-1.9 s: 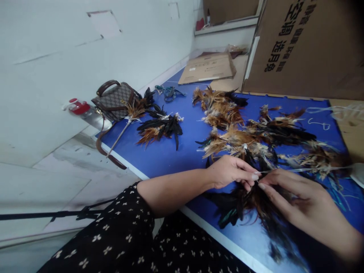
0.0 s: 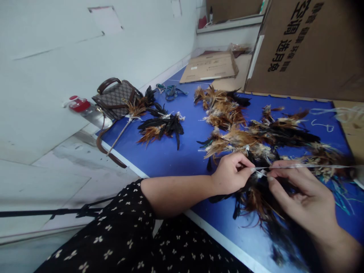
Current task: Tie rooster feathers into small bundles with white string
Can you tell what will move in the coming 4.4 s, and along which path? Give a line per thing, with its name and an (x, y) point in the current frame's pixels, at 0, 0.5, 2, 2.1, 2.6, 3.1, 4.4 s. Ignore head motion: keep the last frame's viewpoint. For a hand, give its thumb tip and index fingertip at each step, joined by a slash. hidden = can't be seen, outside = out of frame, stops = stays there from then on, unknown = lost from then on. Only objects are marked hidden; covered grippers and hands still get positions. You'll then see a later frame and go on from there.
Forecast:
white string: (273, 167) (273, 167) (264, 173) (262, 165) (262, 169) (264, 174) (262, 177)
left hand: (258, 171)/(252, 170) (270, 168)/(254, 166) (260, 173)/(260, 174) (264, 170)/(260, 169) (271, 167)/(256, 169) (270, 186)/(252, 176) (267, 181)/(246, 174)
right hand: (270, 177)/(270, 178) (261, 178)/(265, 184) (264, 178)/(261, 168) (263, 178)/(259, 163) (267, 174)/(266, 175) (270, 175)/(268, 177) (259, 187)/(254, 185)

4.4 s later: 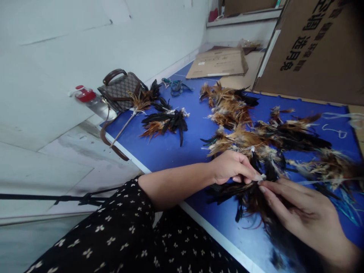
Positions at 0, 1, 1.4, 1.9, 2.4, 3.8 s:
black and brown feather bundle: (239, 190) (244, 191) (246, 193) (240, 192) (251, 190) (250, 187)
left hand: (272, 184)/(250, 176) (261, 181)/(260, 176) (257, 176)/(263, 175) (262, 184)/(258, 178) (269, 180)/(264, 178) (252, 178)/(257, 182)
right hand: (263, 190)/(258, 188) (266, 181)/(263, 177) (267, 180)/(264, 178) (267, 180)/(262, 178) (273, 181)/(269, 175) (281, 176)/(279, 172)

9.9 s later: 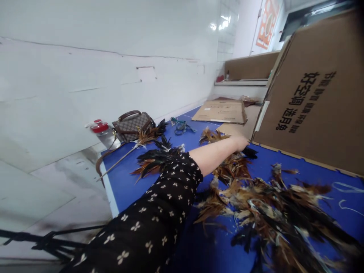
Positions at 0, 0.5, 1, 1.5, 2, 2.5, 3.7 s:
black feather bunch with pale quills: hidden (256, 130) (290, 201) outside outside outside outside

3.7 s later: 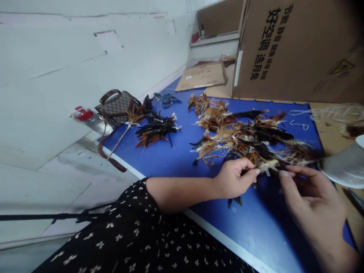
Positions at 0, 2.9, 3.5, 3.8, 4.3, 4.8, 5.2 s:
black feather bunch with pale quills: (246, 184) (231, 185) (225, 177) (227, 172) (228, 175) (226, 187) (226, 187)
small black feather bunch: (249, 114) (249, 114) (245, 117) (254, 116) (238, 163) (240, 176) (240, 172)
left hand: (267, 175)/(254, 176) (251, 146)/(245, 162) (248, 142)/(238, 157) (237, 134)/(240, 148) (250, 145)/(251, 157) (260, 168)/(257, 175) (258, 162)/(251, 171)

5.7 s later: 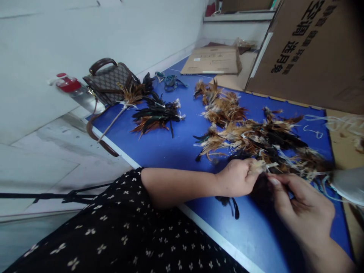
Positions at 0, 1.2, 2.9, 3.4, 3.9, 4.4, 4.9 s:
black feather bunch with pale quills: (234, 190) (235, 195) (228, 195) (232, 187) (233, 196) (230, 205) (238, 200)
small black feather bunch: (255, 179) (259, 185) (255, 189) (247, 173) (256, 190) hidden hidden
left hand: (266, 171)/(257, 177) (271, 176)/(262, 183) (280, 189)/(273, 200) (267, 162)/(259, 169) (291, 195)/(268, 190) (290, 219)/(265, 213) (286, 187)/(271, 193)
right hand: (271, 180)/(268, 182) (273, 174)/(272, 173) (290, 175)/(290, 176) unknown

